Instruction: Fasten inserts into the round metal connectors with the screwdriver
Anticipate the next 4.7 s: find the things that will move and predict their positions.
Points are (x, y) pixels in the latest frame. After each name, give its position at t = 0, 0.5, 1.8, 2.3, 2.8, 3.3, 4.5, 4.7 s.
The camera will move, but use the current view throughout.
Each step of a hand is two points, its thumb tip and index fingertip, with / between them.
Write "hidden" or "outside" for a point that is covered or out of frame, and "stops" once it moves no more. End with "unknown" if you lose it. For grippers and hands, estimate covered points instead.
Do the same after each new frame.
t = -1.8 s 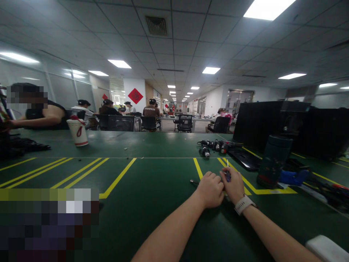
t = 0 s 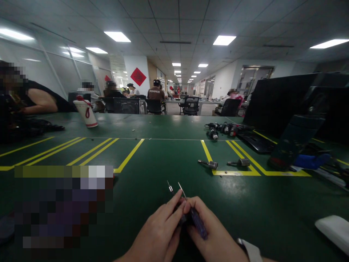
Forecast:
purple-handled screwdriver: (193, 214) (201, 200) (206, 197) (218, 220) (197, 239) (196, 240) (200, 214) (211, 205)
left hand: (172, 226)/(192, 203) (175, 225)/(191, 207) (180, 213)/(181, 195) (179, 213)/(179, 197) (179, 215)/(180, 206) (179, 216)/(180, 207) (179, 220)/(183, 200) (179, 219)/(182, 201)
right hand: (192, 232)/(184, 218) (190, 203)/(191, 199) (198, 184)/(203, 199) (206, 216)/(204, 232) (192, 247)/(191, 257) (191, 256)/(192, 261) (190, 203)/(195, 222) (205, 193)/(207, 213)

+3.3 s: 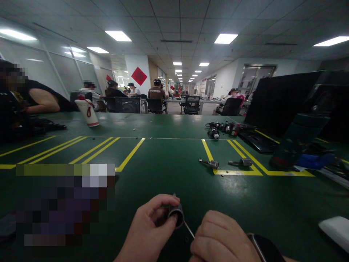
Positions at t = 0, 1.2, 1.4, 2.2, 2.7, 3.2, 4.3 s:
purple-handled screwdriver: (196, 240) (201, 214) (212, 205) (201, 245) (199, 246) (198, 244) (206, 221)
round metal connector: (176, 215) (179, 212) (179, 212) (178, 217) (178, 216) (177, 216) (185, 227)
left hand: (179, 215)/(180, 206) (179, 219)/(183, 199) (179, 218)/(182, 200) (176, 220)/(181, 210) (175, 222)/(182, 213) (174, 218)/(181, 211) (184, 232)/(188, 220)
right hand: (191, 256)/(192, 261) (191, 202)/(196, 222) (206, 193)/(207, 213) (191, 249)/(191, 256) (192, 253)/(191, 258) (191, 256)/(190, 260) (191, 215)/(206, 238)

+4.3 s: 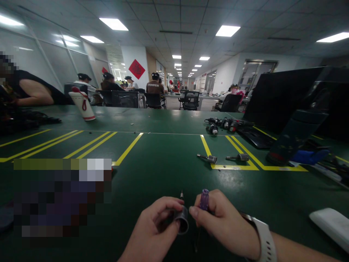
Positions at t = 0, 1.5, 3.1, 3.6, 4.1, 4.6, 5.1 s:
purple-handled screwdriver: (202, 213) (215, 212) (194, 244) (194, 245) (194, 246) (196, 244) (197, 238)
round metal connector: (182, 219) (175, 207) (176, 211) (176, 214) stops
left hand: (181, 223)/(185, 212) (177, 208)/(181, 194) (179, 209)/(182, 197) (177, 212)/(183, 203) (178, 211)/(184, 202) (179, 212)/(185, 201) (178, 214)/(185, 200)
right hand: (188, 207)/(202, 228) (208, 213)/(204, 225) (193, 243)/(200, 259) unknown

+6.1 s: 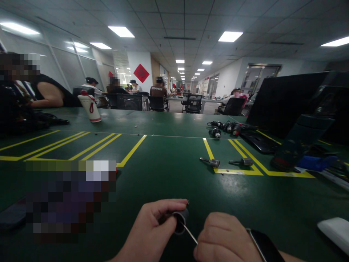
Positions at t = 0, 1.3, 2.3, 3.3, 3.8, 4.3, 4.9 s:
purple-handled screwdriver: (199, 245) (195, 238) (201, 241) (202, 195) (191, 175) stops
round metal connector: (181, 220) (178, 208) (177, 209) (164, 172) (168, 165) (170, 166) (171, 166)
left hand: (178, 217)/(189, 210) (179, 210)/(187, 196) (180, 205)/(186, 195) (172, 178)/(170, 162) (177, 169)/(174, 159) stops
right hand: outside (191, 253)/(192, 251) outside/(197, 256) (194, 195)/(189, 197) (184, 175)/(183, 177) (182, 174)/(181, 177) (182, 173)/(181, 176)

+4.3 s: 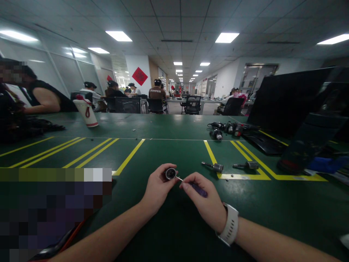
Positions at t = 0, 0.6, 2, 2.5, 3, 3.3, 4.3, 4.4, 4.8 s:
purple-handled screwdriver: (193, 186) (193, 186) (201, 183) (205, 188) (202, 199) (201, 192) (200, 194) (200, 192) (200, 196)
round metal connector: (170, 174) (171, 174) (173, 176) (171, 180) (171, 187) stops
left hand: (179, 179)/(176, 167) (179, 179)/(177, 167) (177, 180)/(179, 168) (182, 183)/(178, 179) (181, 185)/(175, 189) stops
right hand: (183, 184)/(182, 187) (183, 183)/(182, 187) (195, 179)/(193, 184) (198, 182)/(197, 192) (192, 192)/(191, 206) (193, 185)/(191, 198) (192, 188)/(190, 200) (193, 185)/(192, 197) (191, 188)/(189, 202)

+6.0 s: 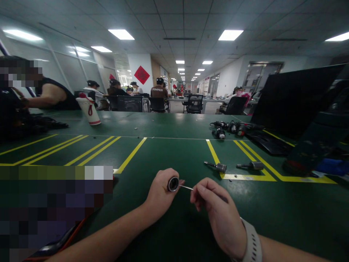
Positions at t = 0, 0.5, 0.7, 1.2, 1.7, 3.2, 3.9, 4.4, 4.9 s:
purple-handled screwdriver: (204, 193) (203, 191) (203, 193) (203, 192) (203, 193) (203, 192) (204, 193) (206, 196) (207, 201)
right hand: (196, 185)/(195, 197) (197, 183)/(196, 194) (195, 186)/(194, 198) (196, 184)/(196, 194) (196, 185)/(196, 196) (197, 184)/(197, 196) (196, 185)/(196, 198) (197, 188)/(196, 200) (196, 192)/(198, 207)

